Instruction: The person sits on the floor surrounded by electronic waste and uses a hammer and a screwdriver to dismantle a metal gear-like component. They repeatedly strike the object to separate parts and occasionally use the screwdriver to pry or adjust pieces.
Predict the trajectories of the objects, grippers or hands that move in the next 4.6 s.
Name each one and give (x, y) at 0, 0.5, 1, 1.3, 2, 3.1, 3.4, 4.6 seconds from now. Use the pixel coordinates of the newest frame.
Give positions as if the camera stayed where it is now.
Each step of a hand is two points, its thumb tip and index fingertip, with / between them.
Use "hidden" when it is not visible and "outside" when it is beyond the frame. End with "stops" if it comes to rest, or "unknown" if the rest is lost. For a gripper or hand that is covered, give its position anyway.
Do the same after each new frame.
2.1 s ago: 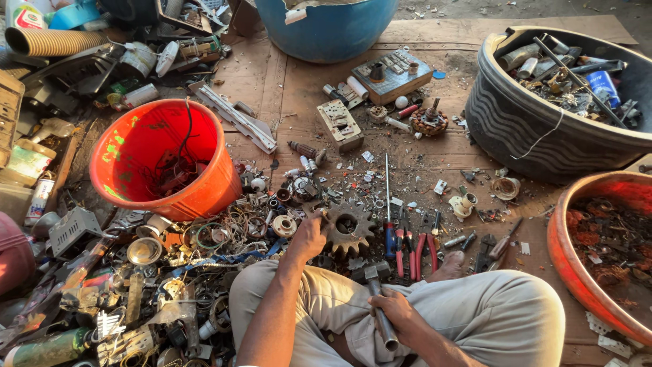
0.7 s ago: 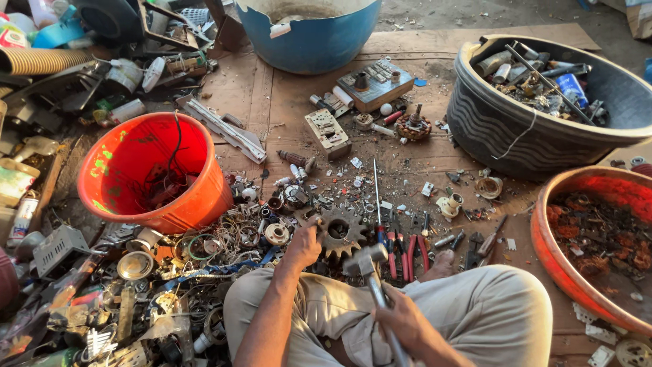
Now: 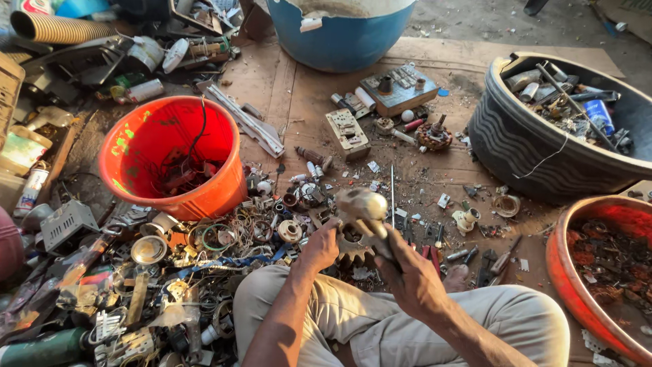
metal hammer: (377, 232) (371, 232) (379, 235) (391, 265) (371, 227) (359, 227) (359, 229) (361, 224)
left hand: (334, 235)/(340, 221) (330, 236)/(335, 216) (328, 240)/(336, 224) (329, 234)/(334, 229) (329, 233)/(330, 229) stops
right hand: (380, 263)/(388, 228) (377, 262)/(384, 226) (385, 267)/(390, 234) (390, 290)/(399, 265) (376, 265)/(385, 229) (370, 254)/(373, 224) stops

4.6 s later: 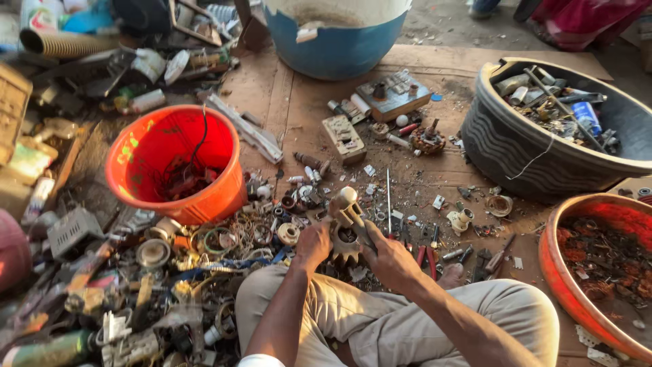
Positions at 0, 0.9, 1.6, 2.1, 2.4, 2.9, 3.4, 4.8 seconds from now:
metal hammer: (357, 221) (358, 220) (358, 217) (356, 219) (365, 213) (354, 213) (390, 277) (376, 301)
small metal scrap component: hidden hidden hidden hidden hidden hidden (301, 213) (315, 227)
left hand: (327, 237)/(328, 224) (325, 232)/(327, 222) (324, 234)/(328, 215) (324, 234)/(325, 215) (325, 235)/(325, 221) (326, 237)/(325, 217) (310, 216)/(308, 211) (328, 234)/(325, 229)
right hand: (364, 249)/(365, 220) (364, 247)/(367, 218) (363, 247)/(369, 216) (361, 243)/(365, 216) (369, 243)/(376, 212) (360, 241)/(367, 212) (385, 289)/(388, 293) (351, 244)/(352, 241)

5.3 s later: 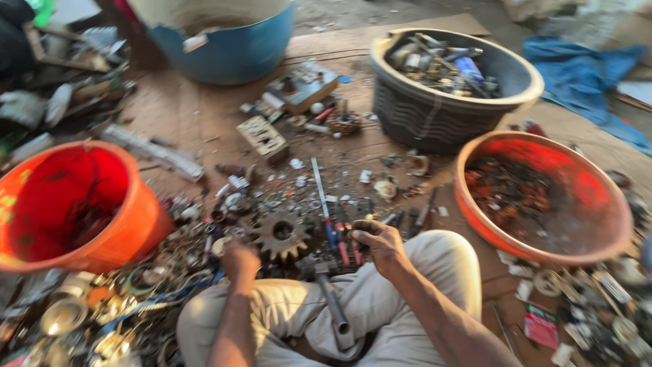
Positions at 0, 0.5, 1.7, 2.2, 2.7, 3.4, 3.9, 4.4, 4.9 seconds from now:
small metal scrap component: (238, 246) (229, 252) (225, 267) (223, 255) (313, 233) (267, 202) (269, 202) stops
left hand: (247, 248)/(242, 245) (242, 248)/(238, 253) (240, 261)/(247, 257) (241, 248)/(242, 244) (319, 227)/(322, 230) (271, 199)/(274, 197) stops
right hand: (356, 233)/(352, 228) (396, 206)/(394, 199) (348, 286)/(347, 273) (351, 281)/(350, 271) (337, 246)/(336, 234) (338, 163)/(341, 164) (335, 153)/(336, 158) (326, 161)/(324, 161) (323, 196)/(316, 190)

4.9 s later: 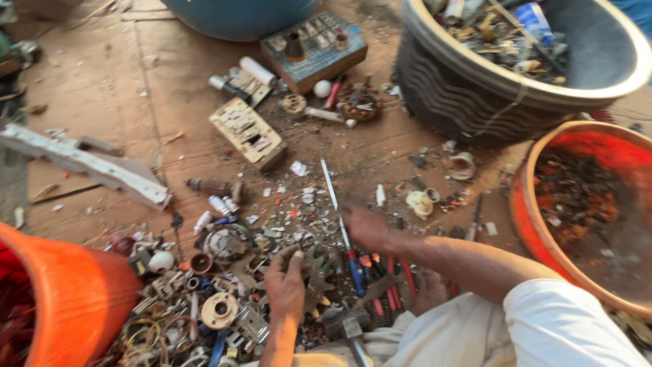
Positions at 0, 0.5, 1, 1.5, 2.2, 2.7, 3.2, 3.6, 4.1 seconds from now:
metal hammer: (354, 341) (354, 341) (354, 341) (354, 341) (364, 343) (326, 323) (324, 306) (330, 305) (326, 299)
small metal scrap component: (289, 258) (294, 255) (330, 286) (280, 310) (274, 336) (275, 332) (276, 328) (279, 326) (271, 321)
left hand: (298, 254)/(299, 247) (302, 253)/(303, 247) (335, 284)/(339, 274) (290, 307)/(288, 293) (282, 335)/(275, 324) (287, 341)/(281, 335) (287, 334)/(282, 331) (282, 332)/(277, 329) (282, 335)/(276, 330)
right hand: (354, 223)/(343, 212) (420, 163)/(418, 168) (346, 297)/(340, 283) (383, 343)/(380, 324) outside/(361, 366) outside outside outside outside

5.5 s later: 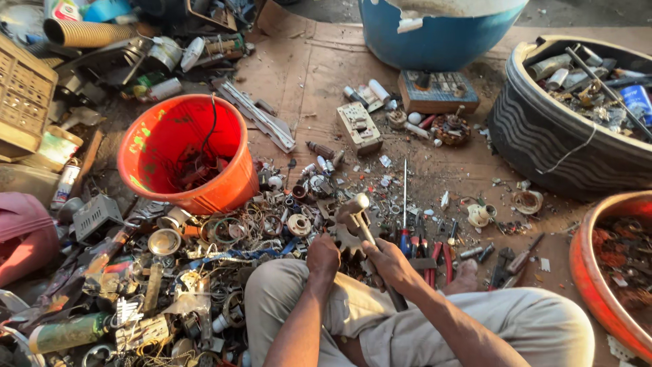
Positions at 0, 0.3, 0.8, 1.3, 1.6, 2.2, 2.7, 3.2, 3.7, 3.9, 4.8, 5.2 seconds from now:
metal hammer: (368, 236) (382, 263) (373, 252) (364, 245) (368, 240) (365, 237) (361, 240) (369, 245) (373, 248) (376, 266) (368, 286) (368, 286)
small metal scrap component: (329, 234) (327, 234) (329, 233) (329, 234) (329, 231) (330, 229) (330, 232) (331, 232) (327, 234) (324, 234) (357, 292) (300, 251)
left hand: (328, 238)/(329, 241) (330, 240)/(328, 236) (329, 238)/(330, 237) (330, 238)/(331, 240) (327, 236)/(328, 237) (330, 237)/(330, 237) (330, 240)/(331, 240) (329, 240)/(331, 243) (326, 238)/(327, 240) (322, 242)/(323, 239) (368, 296)/(362, 290) (308, 250)/(301, 251)
right hand: (366, 242)/(370, 258) (373, 268)/(383, 280) (368, 270)/(378, 276) (362, 263)/(372, 262) (364, 259)/(375, 263) (362, 259)/(374, 256) (361, 258)/(372, 253) (363, 255)/(373, 258) (367, 262)/(375, 264) (372, 275)/(377, 287) (434, 305)/(421, 293) (611, 271)/(628, 255)

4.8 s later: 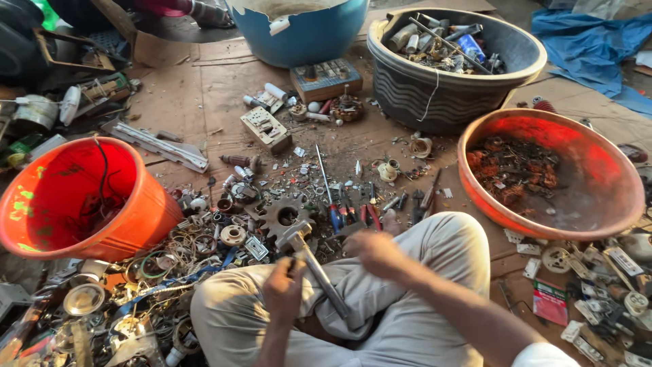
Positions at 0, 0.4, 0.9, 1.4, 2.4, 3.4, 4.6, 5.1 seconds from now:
small metal scrap component: (292, 265) (229, 249) hidden hidden hidden hidden hidden hidden
cream plastic fitting: (388, 171) (388, 171) (388, 171) (388, 171) (388, 171) (388, 171) (321, 227) (315, 235)
left hand: (302, 264)/(296, 262) (237, 245)/(231, 249) (151, 272)/(129, 265) (268, 193)/(257, 181) (269, 198)/(260, 192) (272, 200)/(265, 195) (328, 217)/(310, 201) (304, 225)/(314, 227)
right hand: (363, 253)/(349, 248) (461, 172)/(468, 157) (379, 146)/(384, 144) (413, 169)/(411, 163) (387, 152)/(391, 151) (371, 153)/(374, 155) (326, 209)/(324, 225) (331, 231)/(325, 230)

